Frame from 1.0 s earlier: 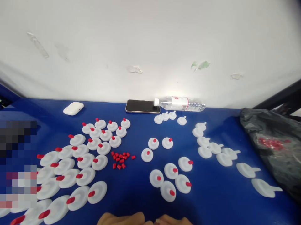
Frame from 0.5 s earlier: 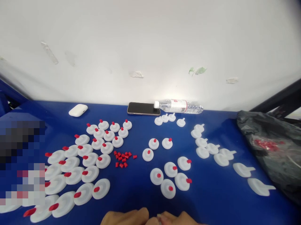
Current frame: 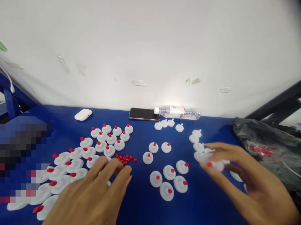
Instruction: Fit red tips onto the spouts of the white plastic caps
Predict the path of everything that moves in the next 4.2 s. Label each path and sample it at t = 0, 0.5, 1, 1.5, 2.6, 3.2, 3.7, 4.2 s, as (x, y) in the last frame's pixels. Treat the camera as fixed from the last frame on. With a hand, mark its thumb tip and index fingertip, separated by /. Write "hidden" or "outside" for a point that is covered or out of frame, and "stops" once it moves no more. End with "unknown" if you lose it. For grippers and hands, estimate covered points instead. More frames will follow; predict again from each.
white plastic spout cap: (216, 165) (177, 148) stops
white plastic spout cap: (199, 156) (199, 156) (197, 156) (192, 145) (183, 134) (173, 170) (169, 184) (165, 189)
small red tip: hidden hidden hidden hidden hidden (152, 172) (155, 184) (155, 195)
left hand: (115, 179)/(129, 172) (125, 155)/(135, 163) (137, 149)/(148, 144) (138, 152)/(145, 149) (140, 159)/(147, 155) (149, 172)/(157, 171) (154, 193)/(158, 179) (151, 199)/(154, 200)
right hand: (207, 168)/(209, 162) (189, 137)/(185, 137) (196, 158)/(192, 152) (192, 150)/(188, 138) (184, 138)/(180, 131) (170, 180)/(170, 164) (173, 204)/(170, 182) (169, 202)/(159, 184)

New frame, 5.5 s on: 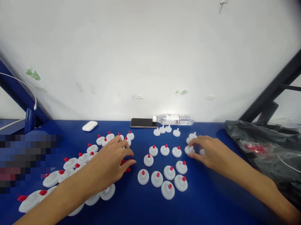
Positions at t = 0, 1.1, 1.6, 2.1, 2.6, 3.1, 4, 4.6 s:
white plastic spout cap: (190, 150) (177, 149) (176, 150) (175, 152) (175, 153) (169, 166) (162, 180) (163, 172)
small red tip: hidden hidden hidden hidden (140, 150) (156, 164) (157, 173) hidden
left hand: (133, 158)/(134, 158) (125, 150)/(132, 151) (116, 153)/(127, 155) (116, 150)/(124, 156) (139, 151)/(147, 148) (154, 165)/(158, 166) (148, 175)/(161, 182) (149, 171)/(148, 189)
right hand: (189, 151)/(188, 147) (177, 153)/(172, 142) (176, 154)/(170, 143) (175, 156)/(169, 144) (173, 159)/(168, 144) (164, 174)/(162, 155) (164, 181)/(157, 168) (162, 175)/(157, 161)

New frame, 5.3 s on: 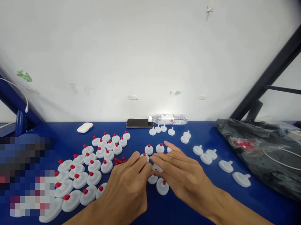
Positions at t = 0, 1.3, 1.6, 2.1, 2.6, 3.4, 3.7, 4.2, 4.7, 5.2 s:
white plastic spout cap: (158, 167) (163, 153) (162, 154) (165, 159) stops
white plastic spout cap: (184, 139) (184, 139) (184, 139) (184, 139) (185, 140) (182, 137) (172, 145) (151, 156) (153, 160) (152, 167)
small red tip: hidden hidden hidden hidden hidden hidden (134, 151) (142, 157) (142, 159) (142, 165)
left hand: (142, 169)/(151, 179) (128, 149)/(137, 137) (131, 161)/(133, 129) (122, 150)/(123, 153) (124, 152)/(125, 156) (128, 152)/(128, 153) (134, 153)/(139, 150) (141, 158)/(147, 157) (141, 160)/(147, 159) (137, 164)/(142, 176)
right hand: (159, 168)/(150, 160) (176, 140)/(175, 139) (166, 156)/(163, 155) (183, 133)/(190, 130) (185, 136)/(185, 136) (180, 135)/(181, 137) (168, 147)/(166, 144) (151, 163)/(144, 148) (152, 167)/(146, 150) (153, 173)/(144, 161)

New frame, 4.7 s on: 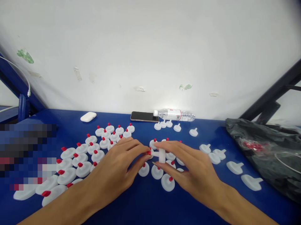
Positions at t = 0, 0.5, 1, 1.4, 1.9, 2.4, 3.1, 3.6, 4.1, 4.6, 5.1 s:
white plastic spout cap: (161, 155) (161, 162) (161, 153) (177, 140) (161, 158) (161, 158) (161, 158) hidden hidden hidden hidden
white plastic spout cap: (193, 133) (193, 133) (193, 133) (193, 133) (192, 133) (191, 133) (162, 150) (161, 156) (161, 157) (162, 157) (163, 161)
small red tip: (149, 153) (149, 159) (150, 150) (176, 139) (162, 154) (162, 154) hidden hidden hidden hidden hidden
small red tip: hidden hidden hidden hidden hidden hidden (148, 152) (148, 154) (149, 155) (150, 156) (151, 160)
left hand: (148, 154)/(154, 153) (144, 158)/(149, 171) (150, 152)/(155, 155) (131, 144)/(131, 149) (127, 150)/(129, 155) (132, 145)/(133, 148) (149, 154)/(156, 153) (150, 159)/(157, 161) (148, 156)/(154, 158) (150, 157)/(154, 157) (141, 159)/(155, 163)
right hand: (160, 162)/(155, 144) (162, 169)/(154, 155) (158, 161)/(155, 145) (173, 139)/(167, 140) (169, 140)/(166, 136) (190, 134)/(193, 133) (162, 158)/(157, 145) (161, 163)/(155, 150) (159, 163)/(155, 149) (159, 164)/(157, 147) (159, 168)/(157, 150)

